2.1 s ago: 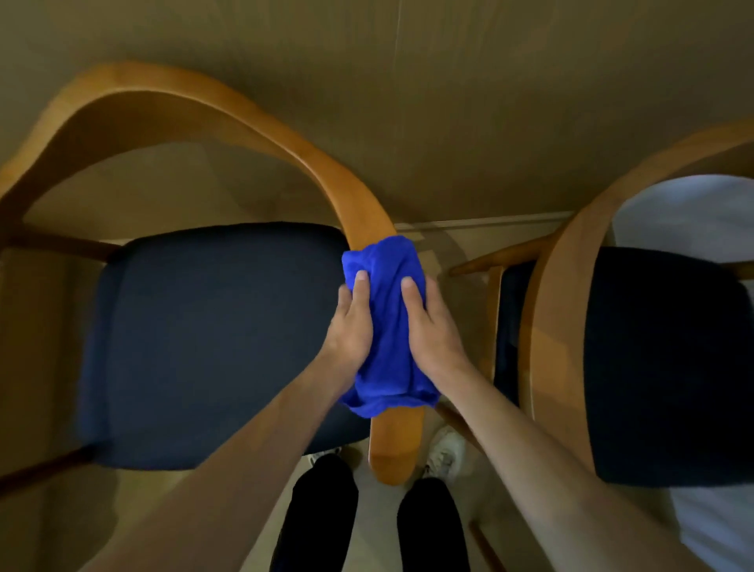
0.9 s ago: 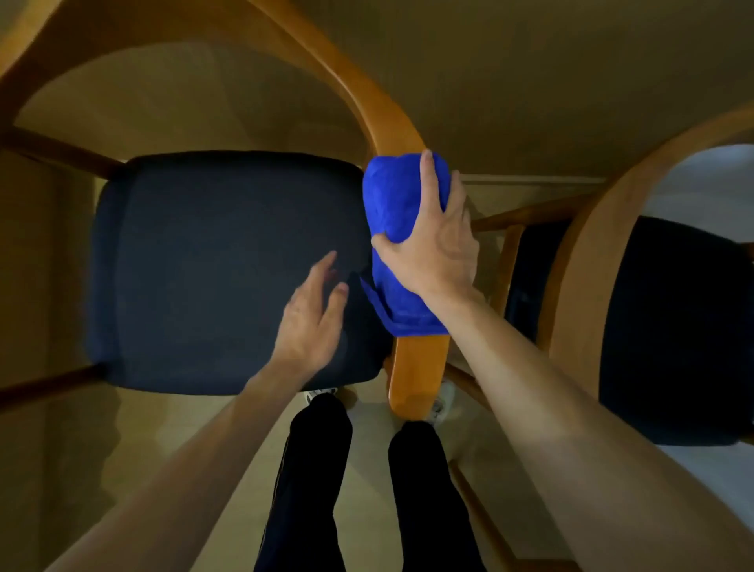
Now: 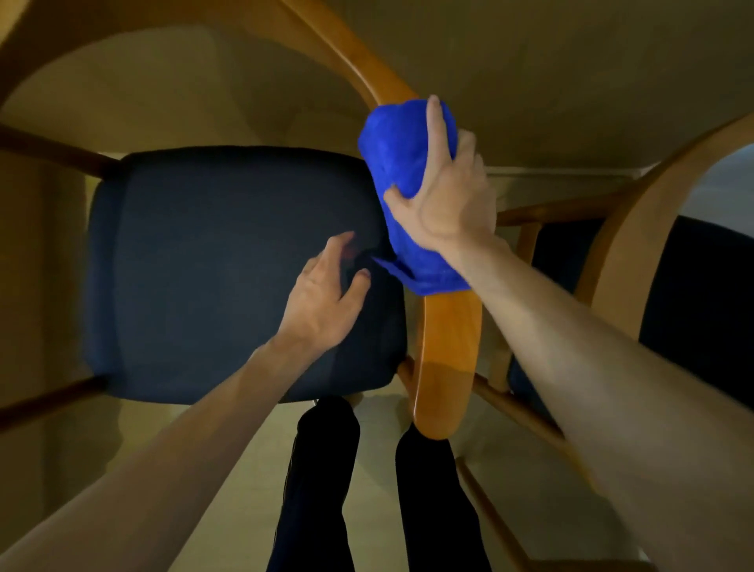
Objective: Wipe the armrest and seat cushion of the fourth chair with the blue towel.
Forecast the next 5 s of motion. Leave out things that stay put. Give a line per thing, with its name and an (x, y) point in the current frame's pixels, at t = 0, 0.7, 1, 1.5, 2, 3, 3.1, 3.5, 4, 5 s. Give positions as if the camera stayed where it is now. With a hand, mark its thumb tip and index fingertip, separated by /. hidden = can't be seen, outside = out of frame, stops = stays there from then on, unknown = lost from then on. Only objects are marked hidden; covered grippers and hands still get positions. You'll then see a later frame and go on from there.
blue towel: (411, 196) (422, 387) (433, 353) (400, 184) (452, 307) (197, 94) (177, 96) (284, 85) (467, 275) (294, 111)
left hand: (364, 266)/(353, 229) (393, 314)/(390, 276) (369, 312)/(371, 279) (313, 208)/(315, 166) (355, 241)/(359, 200) (136, 209)/(116, 164) (137, 220)/(121, 186) (220, 186)/(207, 147) (352, 250)/(353, 203) (61, 232)/(31, 180)
right hand: (386, 186)/(443, 99) (390, 403)/(460, 347) (401, 328)/(470, 266) (383, 157)/(429, 86) (439, 277)/(500, 230) (148, 128)/(103, 80) (134, 133)/(84, 88) (242, 93)/outside (439, 260)/(499, 209) (238, 68)/outside

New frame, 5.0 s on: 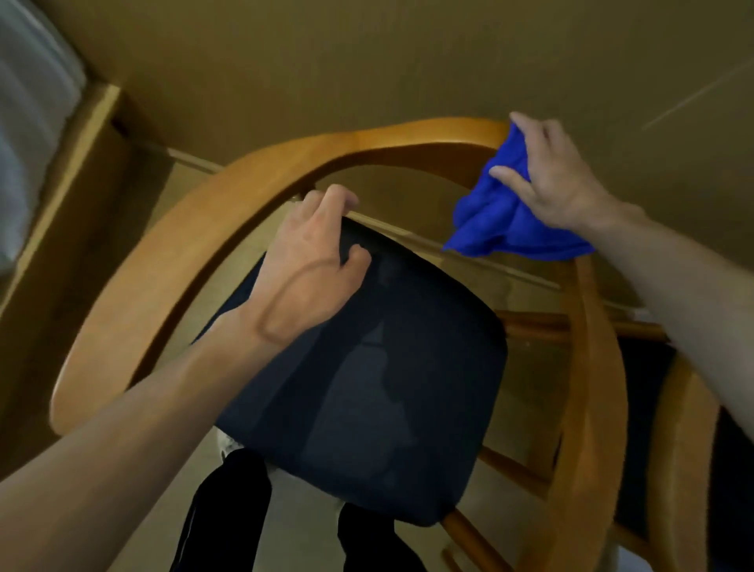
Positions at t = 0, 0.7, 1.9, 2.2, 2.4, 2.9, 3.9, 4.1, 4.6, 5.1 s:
blue towel: (514, 205) (279, 197) (134, 323) (213, 231) (273, 188) (301, 174) (115, 374) (124, 342) (228, 229) (277, 196)
left hand: (363, 242)/(356, 198) (140, 321)/(108, 278) (164, 392)/(76, 364) (202, 278)/(152, 238) (253, 217)/(222, 177) (294, 207)/(258, 154) (129, 463)/(101, 450) (138, 411)/(69, 376) (245, 258)/(177, 195) (283, 219)/(237, 161)
right hand: (495, 167)/(516, 119) (261, 247)/(162, 157) (160, 343)/(71, 339) (227, 254)/(157, 221) (279, 210)/(228, 162) (295, 198)/(276, 146) (74, 432)/(51, 434) (144, 359)/(39, 353) (234, 236)/(182, 184) (283, 190)/(245, 144)

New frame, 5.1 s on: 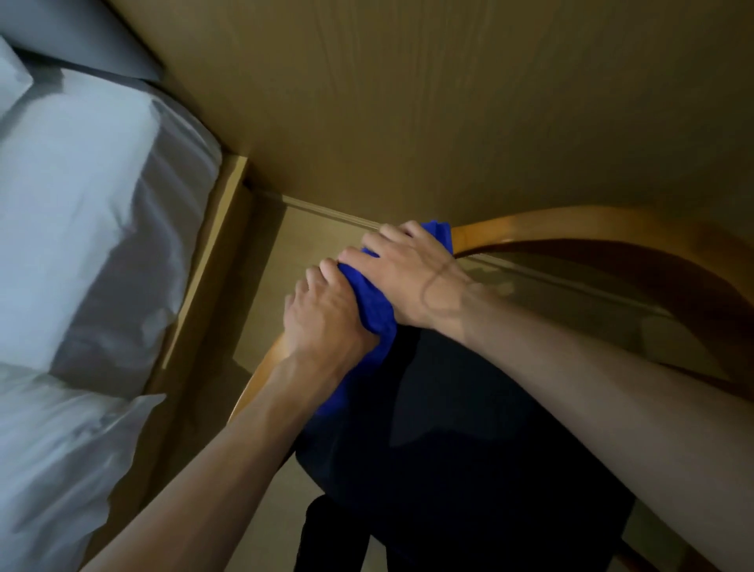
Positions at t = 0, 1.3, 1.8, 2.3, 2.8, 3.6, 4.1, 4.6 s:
blue towel: (375, 302) (740, 313) outside outside outside outside (565, 562) (590, 516)
left hand: (380, 325)/(337, 270) outside outside outside outside outside (605, 543)/(571, 502) (636, 517)/(632, 470)
right hand: (381, 294)/(345, 255) outside outside outside outside outside outside/(605, 555) (595, 554)/(603, 483)

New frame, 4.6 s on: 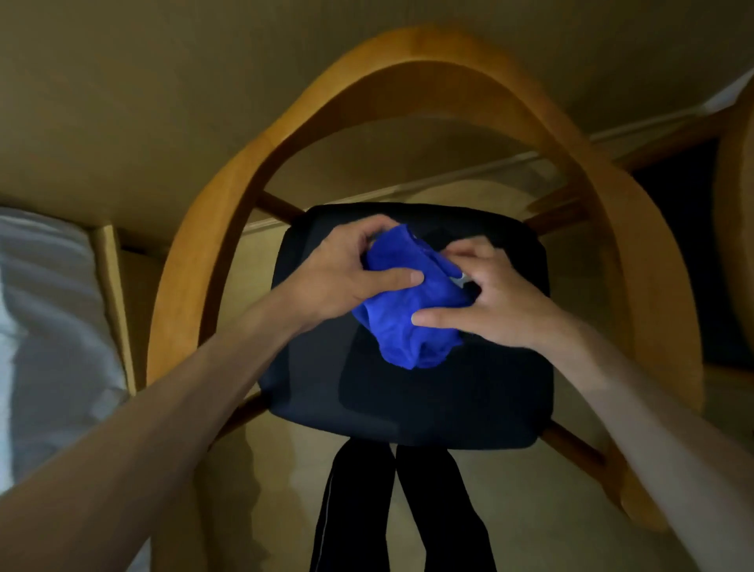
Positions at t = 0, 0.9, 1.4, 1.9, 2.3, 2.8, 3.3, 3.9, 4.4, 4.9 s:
blue towel: (408, 297) (409, 267) (411, 302) (414, 311) (428, 175) (423, 220) (423, 239) (423, 193) (419, 284) (382, 239)
left hand: (421, 273)/(416, 246) (363, 338)/(377, 325) (376, 297)/(387, 285) (394, 307)/(395, 269) (398, 189)/(405, 157) (405, 241)/(395, 195) (409, 255)/(416, 226) (409, 202)/(419, 180) (401, 287)/(415, 262) (358, 258)/(370, 228)
right hand: (417, 319)/(422, 274) (427, 345)/(416, 330) (432, 313)/(427, 294) (430, 303)/(422, 281) (440, 198)/(437, 158) (427, 246)/(437, 203) (441, 249)/(429, 225) (444, 203)/(431, 185) (437, 294)/(418, 266) (400, 252)/(387, 233)

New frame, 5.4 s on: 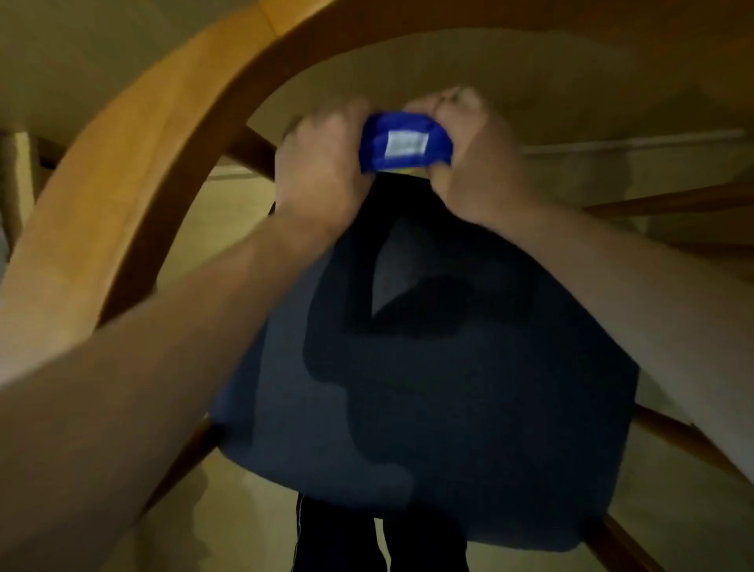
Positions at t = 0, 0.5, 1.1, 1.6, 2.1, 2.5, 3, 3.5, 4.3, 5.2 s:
blue towel: (403, 142) (357, 336) (296, 332) (314, 199) (404, 315) (601, 303) (625, 241) (545, 358) (609, 391) (671, 383)
left hand: (362, 162)/(369, 119) (322, 370)/(327, 325) (272, 364)/(277, 319) (276, 226)/(274, 195) (357, 340)/(358, 281) (547, 298)/(591, 278) (558, 217)/(610, 189) (486, 361)/(534, 345) (560, 390)/(627, 375) (607, 345)/(665, 334)
right hand: (432, 168)/(410, 115) (385, 342)/(348, 304) (339, 349)/(315, 323) (358, 203)/(324, 167) (452, 334)/(421, 286) (624, 338)/(624, 287) (651, 276)/(654, 231) (563, 398)/(573, 345) (626, 412)/(622, 369) (682, 424)/(709, 383)

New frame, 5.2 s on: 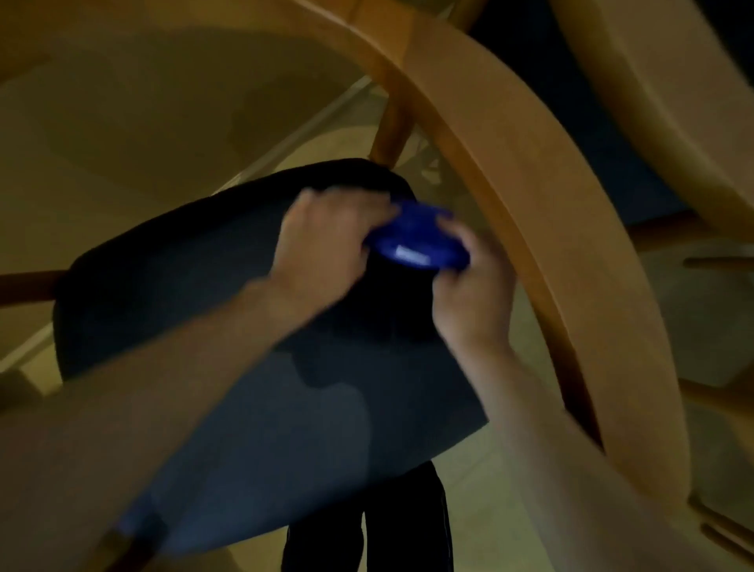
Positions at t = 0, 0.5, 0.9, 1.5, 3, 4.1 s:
blue towel: (416, 237) (343, 424) (218, 249) (260, 454) (209, 500) (43, 494)
left hand: (353, 243)/(390, 203) (297, 456)/(334, 409) (178, 278)/(181, 228) (226, 486)/(243, 442) (199, 548)/(207, 519) (56, 569)/(42, 528)
right hand: (443, 262)/(438, 217) (372, 469)/(363, 410) (275, 254)/(242, 207) (290, 453)/(274, 421) (254, 490)/(206, 466) (66, 442)/(31, 452)

